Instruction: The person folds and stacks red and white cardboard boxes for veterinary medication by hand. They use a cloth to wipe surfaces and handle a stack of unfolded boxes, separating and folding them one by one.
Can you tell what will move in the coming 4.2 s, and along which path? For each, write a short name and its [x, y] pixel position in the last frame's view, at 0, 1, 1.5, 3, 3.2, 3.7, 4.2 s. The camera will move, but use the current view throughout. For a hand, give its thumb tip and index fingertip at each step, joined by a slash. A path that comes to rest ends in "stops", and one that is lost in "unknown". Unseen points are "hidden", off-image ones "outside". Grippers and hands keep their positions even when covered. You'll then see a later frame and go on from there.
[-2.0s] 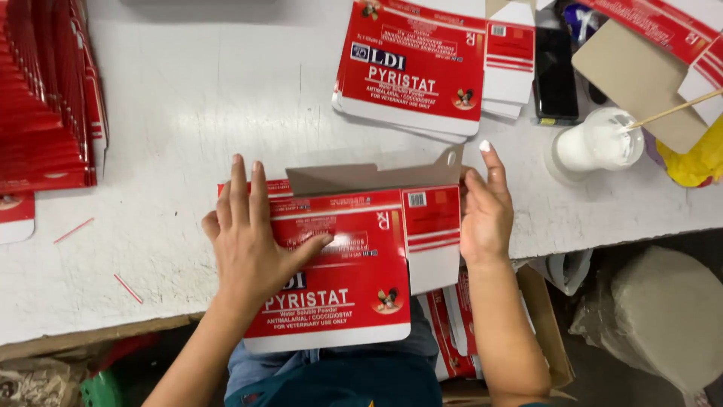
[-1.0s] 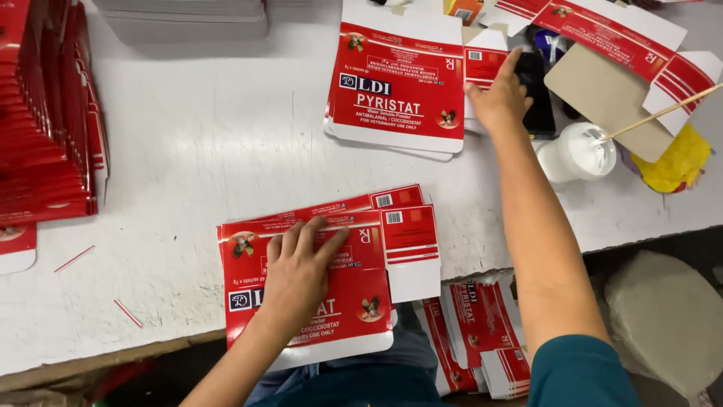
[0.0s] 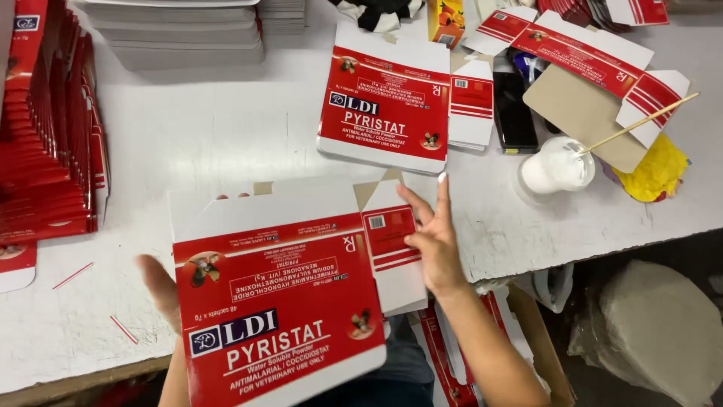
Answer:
red and white Pyristat carton: [291, 288] [330, 284] [320, 280] [321, 293] [318, 282] [320, 285] [318, 292]
left hand: [230, 277]/[237, 263] [298, 277]/[251, 228] [305, 281]/[249, 233] [255, 240]/[246, 223] [313, 260]/[260, 212] [311, 265]/[245, 205] [310, 250]/[265, 205]
right hand: [414, 236]/[450, 175] [428, 230]/[451, 183] [419, 219]/[407, 192] [359, 203]/[357, 167] [360, 203]/[342, 173] [444, 203]/[466, 171] [400, 209]/[417, 172]

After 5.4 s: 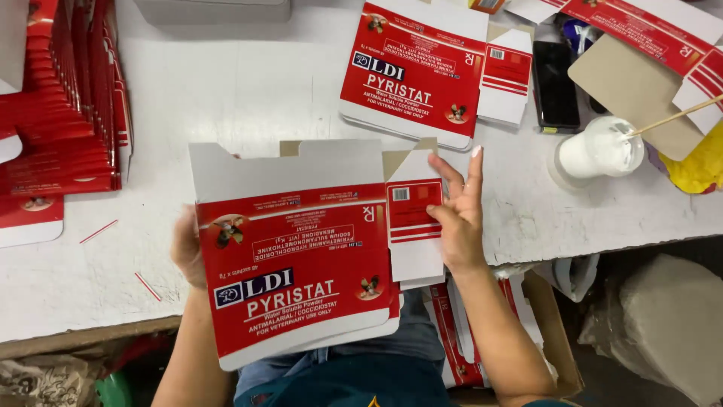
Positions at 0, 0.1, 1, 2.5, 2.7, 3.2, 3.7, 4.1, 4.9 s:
red and white Pyristat carton: [307, 249] [307, 265] [329, 289] [342, 259] [339, 258] [340, 254] stops
open red carton with brown inside: [644, 68] [644, 68] [644, 68] [645, 47] [658, 51] [672, 32] stops
plastic cup of white glue: [596, 150] [596, 150] [596, 150] [596, 150] [596, 150] [596, 150] [591, 139] [579, 138] [579, 138]
left hand: [213, 216]/[244, 210] [193, 214]/[222, 212] [210, 226]/[216, 230] [301, 264]/[238, 205] [301, 266]/[240, 206] [303, 263]/[239, 204] [307, 260]/[246, 200] stops
right hand: [436, 207]/[479, 147] [439, 209]/[480, 147] [467, 219]/[420, 194] outside outside [707, 155]/outside [670, 175]/[657, 152] [639, 169]/[690, 158] [547, 152]/[579, 131]

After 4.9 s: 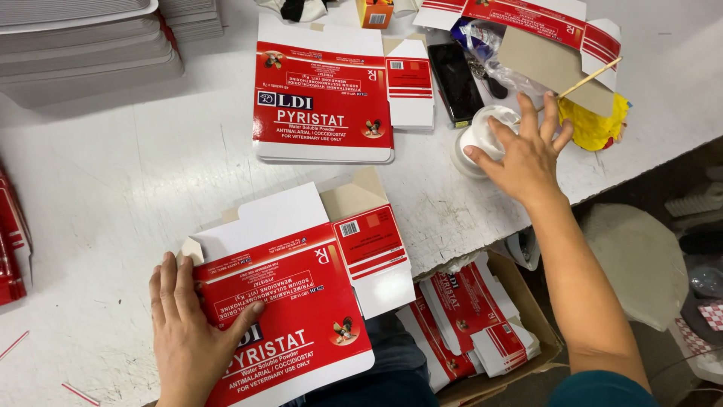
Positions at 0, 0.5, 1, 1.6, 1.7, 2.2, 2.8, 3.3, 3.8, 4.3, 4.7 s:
right hand: [467, 155]/[491, 131] [476, 147]/[493, 137] [490, 148]/[500, 136] [524, 141]/[517, 127] [503, 149]/[493, 134] [437, 189]/[421, 172] [428, 200]/[414, 176] [432, 207]/[418, 179] [436, 201]/[422, 175] [415, 195]/[397, 174] [396, 203]/[379, 195]

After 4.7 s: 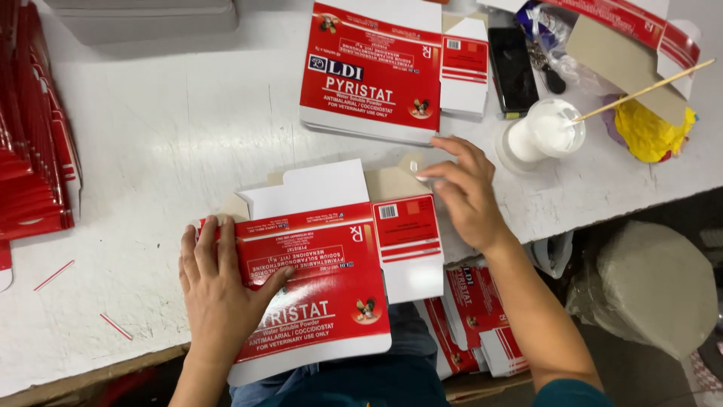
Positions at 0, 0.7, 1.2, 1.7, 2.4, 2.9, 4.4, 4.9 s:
red and white Pyristat carton: [320, 269] [306, 269] [313, 264] [304, 284] [304, 284] [305, 279] [300, 279] hidden
red and white Pyristat carton: [384, 63] [384, 63] [384, 63] [384, 63] [384, 63] [384, 63] [355, 82] [299, 293]
left hand: [291, 274]/[225, 223] [294, 269]/[220, 223] [294, 267]/[220, 220] [202, 270]/[204, 227] [284, 252]/[228, 209] [292, 258]/[214, 203] [303, 252]/[301, 222] [165, 253]/[184, 242]
right hand: [440, 188]/[423, 177] [281, 237]/[261, 216] [429, 187]/[420, 173] [393, 191]/[441, 131] [335, 196]/[298, 161] [432, 190]/[466, 153] [513, 99]/[656, 30] [414, 205]/[435, 142]

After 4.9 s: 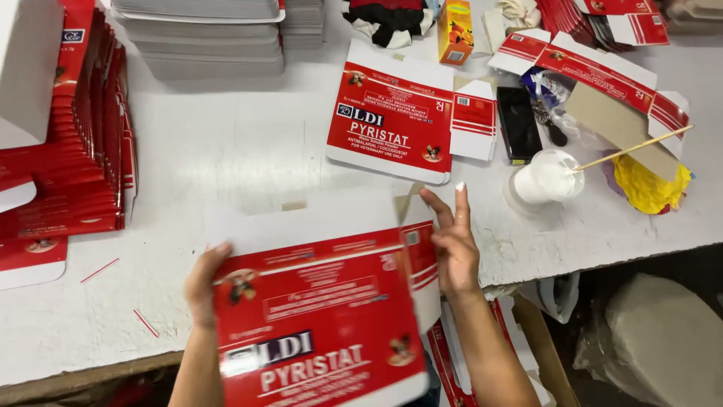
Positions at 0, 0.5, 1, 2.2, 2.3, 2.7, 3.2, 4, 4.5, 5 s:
red and white Pyristat carton: [322, 311] [345, 283] [350, 283] [345, 284] [344, 283] [336, 283] [328, 279] [347, 300] [331, 296] [343, 301]
left hand: [210, 257]/[226, 250] [280, 251]/[254, 210] [317, 283]/[269, 231] [320, 291]/[270, 237] [320, 290]/[270, 236] [317, 285]/[265, 236] [300, 269]/[251, 245] [262, 256]/[265, 265] [322, 264]/[268, 215] [328, 281]/[268, 221]
right hand: [439, 235]/[461, 182] [445, 242]/[478, 184] [534, 197]/[563, 178] [467, 232]/[451, 221] [477, 230]/[460, 211] [299, 257]/[275, 227] [403, 232]/[428, 198] [398, 216]/[414, 178] [380, 262]/[378, 239] [467, 227]/[480, 188]

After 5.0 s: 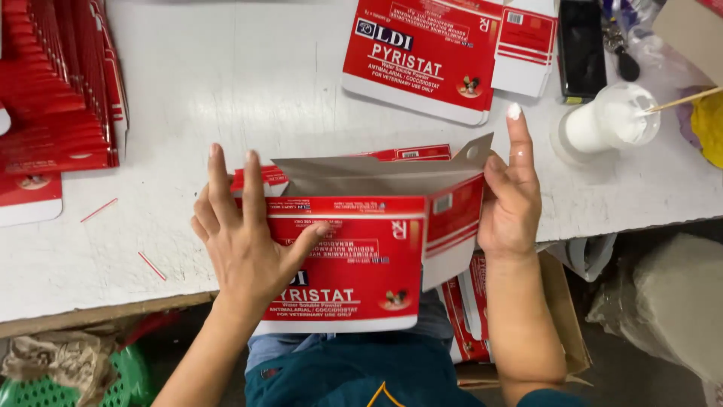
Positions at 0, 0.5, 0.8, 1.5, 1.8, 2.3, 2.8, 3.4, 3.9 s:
red and white Pyristat carton: [345, 249] [329, 237] [321, 238] [319, 236] [321, 255] hidden hidden hidden hidden
red and white Pyristat carton: [435, 45] [435, 45] [427, 28] [426, 38] [399, 51] [334, 247] [325, 236] [337, 235] [331, 231]
left hand: [329, 226]/[252, 158] [313, 197]/[238, 134] [332, 222]/[345, 181] [349, 225]/[339, 183] [334, 224]/[321, 180] [218, 181]/[224, 165] [248, 215]/[221, 183] [309, 237]/[250, 182] [305, 236]/[242, 178]
right hand: [493, 158]/[512, 108] [424, 146]/[480, 81] [508, 25]/outside outside [591, 105]/outside [459, 175]/[478, 122] [436, 189]/[469, 119] [448, 184]/[460, 146] [515, 145]/[572, 96]

